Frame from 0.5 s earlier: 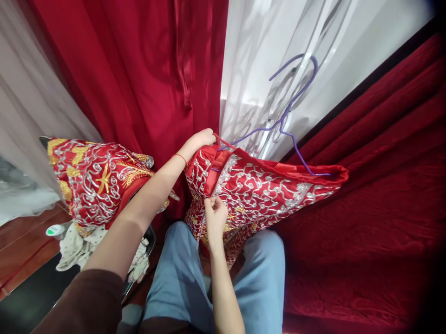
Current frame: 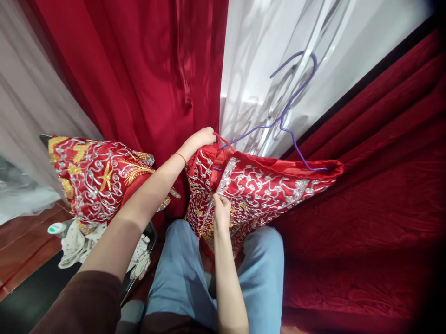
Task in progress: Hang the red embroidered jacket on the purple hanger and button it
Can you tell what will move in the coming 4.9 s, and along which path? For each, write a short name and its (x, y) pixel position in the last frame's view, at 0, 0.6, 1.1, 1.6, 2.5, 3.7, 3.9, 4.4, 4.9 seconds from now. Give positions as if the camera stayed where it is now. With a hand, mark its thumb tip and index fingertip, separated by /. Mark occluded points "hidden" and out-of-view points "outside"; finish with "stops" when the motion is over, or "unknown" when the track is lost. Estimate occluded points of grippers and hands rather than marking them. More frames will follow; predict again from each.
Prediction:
red embroidered skirt: (245, 195) (243, 196) (240, 193) (239, 190) (231, 194) (234, 186) (232, 187) (236, 186) (234, 191)
left hand: (212, 140)/(213, 143) (211, 134)/(215, 126) (208, 216)/(211, 217) (210, 206)/(214, 206) (211, 206)/(210, 212) (220, 221)/(221, 226) (227, 234)/(233, 232) (217, 220)/(224, 221) (203, 211)/(207, 209)
right hand: (214, 193)/(212, 196) (211, 198)/(207, 201) (211, 199)/(208, 203) (219, 189)/(211, 192) (226, 166)/(221, 170) (222, 225)/(212, 230) (226, 227)/(219, 234) (207, 239)/(201, 243) (248, 221)/(245, 213)

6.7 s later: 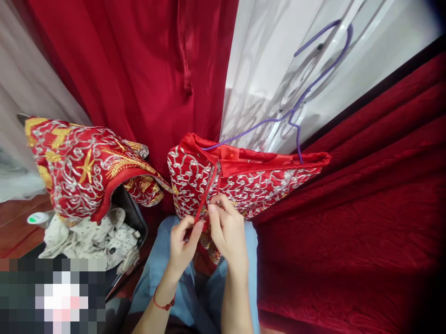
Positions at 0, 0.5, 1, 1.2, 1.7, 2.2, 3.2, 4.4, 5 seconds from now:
red embroidered skirt: (233, 184) (236, 185) (234, 190) (231, 195) stops
left hand: (201, 221)/(197, 233) (195, 214)/(199, 218) (164, 162)/(171, 159) (198, 165)/(201, 160) (217, 154)/(219, 158) (209, 136)/(210, 142) (220, 177)/(221, 172) (187, 148)/(184, 150) (200, 140)/(199, 132)
right hand: (211, 205)/(205, 216) (205, 215)/(199, 207) (291, 176)/(285, 174) (238, 183)/(237, 172) (229, 157)/(222, 160) (238, 139)/(228, 149) (223, 170)/(212, 167) (249, 161)/(246, 162) (312, 178)/(314, 170)

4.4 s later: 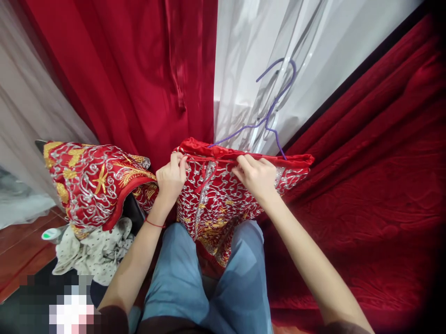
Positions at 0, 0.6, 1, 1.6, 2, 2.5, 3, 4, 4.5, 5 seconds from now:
red embroidered skirt: (226, 197) (226, 195) (237, 201) (241, 204) (241, 198) (229, 193) (229, 193) (229, 193) (229, 193) (236, 212)
red and gold embroidered jacket: (98, 182) (98, 182) (98, 182) (98, 182) (98, 182) (98, 182) (76, 192) (192, 212) (187, 195) (167, 200)
purple hanger: (267, 120) (267, 120) (267, 120) (267, 120) (267, 120) (267, 120) (267, 120) (267, 120) (267, 120) (276, 117)
left hand: (186, 156)/(183, 158) (196, 148)/(195, 142) (192, 130)/(192, 134) (197, 143)/(195, 140) (191, 148)/(193, 148) (155, 193)/(162, 187) (77, 216)/(74, 207) (171, 193)/(138, 168) (169, 140)/(160, 145) (161, 140)/(158, 143)
right hand: (239, 162)/(237, 164) (293, 172)/(294, 165) (322, 179)/(326, 180) (311, 175)/(313, 172) (308, 173)/(306, 180) (305, 181)/(330, 165) (201, 204)/(195, 193) (219, 186)/(220, 187) (192, 131)/(195, 129) (191, 176)/(213, 183)

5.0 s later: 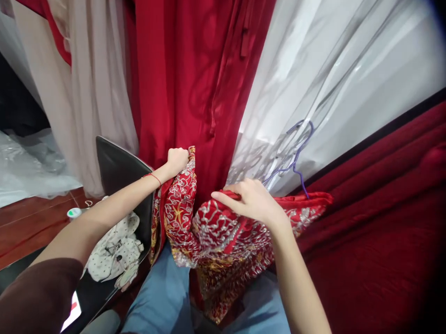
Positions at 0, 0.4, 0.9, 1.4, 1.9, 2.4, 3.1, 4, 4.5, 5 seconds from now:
red embroidered skirt: (244, 237) (243, 233) (259, 243) stops
red and gold embroidered jacket: (178, 209) (181, 188) (180, 206) (181, 198) (212, 174) (223, 160) (228, 166) (241, 171) (210, 188) (208, 190)
left hand: (188, 155)/(184, 157) (200, 135)/(197, 136) (231, 174)/(224, 170) (261, 172)/(250, 170) (227, 171)/(224, 171) (218, 134)/(220, 132) (234, 150)/(210, 145) (192, 179)/(189, 179) (222, 213)/(213, 225) (270, 176)/(267, 163)
right hand: (214, 192)/(229, 204) (215, 189)/(222, 188) (279, 180)/(271, 178) (275, 198)/(271, 200) (271, 190)/(269, 197) (267, 188)/(267, 194) (276, 185)/(282, 193) (284, 189)/(283, 203) (291, 191)/(285, 205) (280, 194)/(269, 201)

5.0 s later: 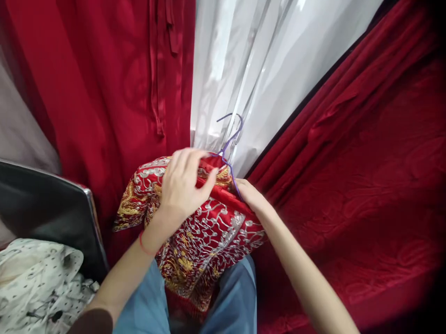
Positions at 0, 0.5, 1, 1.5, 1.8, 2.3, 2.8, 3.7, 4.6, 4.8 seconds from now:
red and gold embroidered jacket: (160, 195) (185, 187) (186, 185) (188, 183) (189, 184) (198, 183) (200, 189) (207, 205) (203, 197) (211, 206)
left hand: (212, 167)/(209, 156) (243, 171)/(238, 174) (245, 167)/(240, 168) (243, 167)/(240, 169) (244, 167)/(241, 168) (262, 165)/(243, 167) (253, 184)/(242, 170) unknown
right hand: (229, 182)/(223, 190) (262, 178)/(262, 186) (247, 176)/(251, 180) (245, 186)/(245, 192) (270, 178)/(270, 175) (322, 206)/(318, 210) (290, 220)/(283, 216) (217, 230)/(214, 231) (209, 179)/(205, 186) (201, 215)/(200, 218)

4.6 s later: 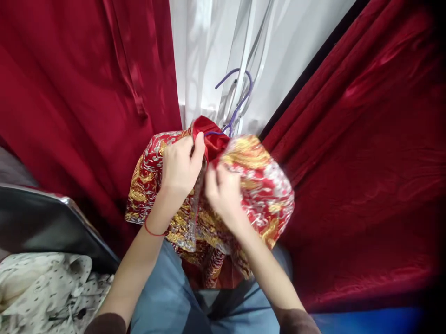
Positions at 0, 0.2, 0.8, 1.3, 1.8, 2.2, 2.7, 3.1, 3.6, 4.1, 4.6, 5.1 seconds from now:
red and gold embroidered jacket: (209, 190) (220, 199) (216, 205) (209, 204) (205, 197) (207, 193) (208, 196) (214, 195) (211, 195) (208, 191) (210, 187) (208, 185)
left hand: (204, 139)/(200, 160) (188, 147)/(182, 148) (164, 145)/(162, 148) (156, 169)/(153, 175) (188, 229)/(184, 236) (183, 230)/(180, 237) (193, 228)/(188, 233) (211, 228)/(210, 231) (197, 243)/(197, 243) (199, 246)/(197, 243) (201, 246)/(199, 241) (201, 243)/(199, 238)
right hand: (213, 168)/(209, 175) (209, 210)/(208, 213) (277, 194)/(280, 188) (251, 188)/(278, 170) (223, 229)/(225, 231) (201, 234)/(201, 235) (200, 224)/(197, 228) (212, 226)/(210, 227) (210, 245)/(210, 249) stops

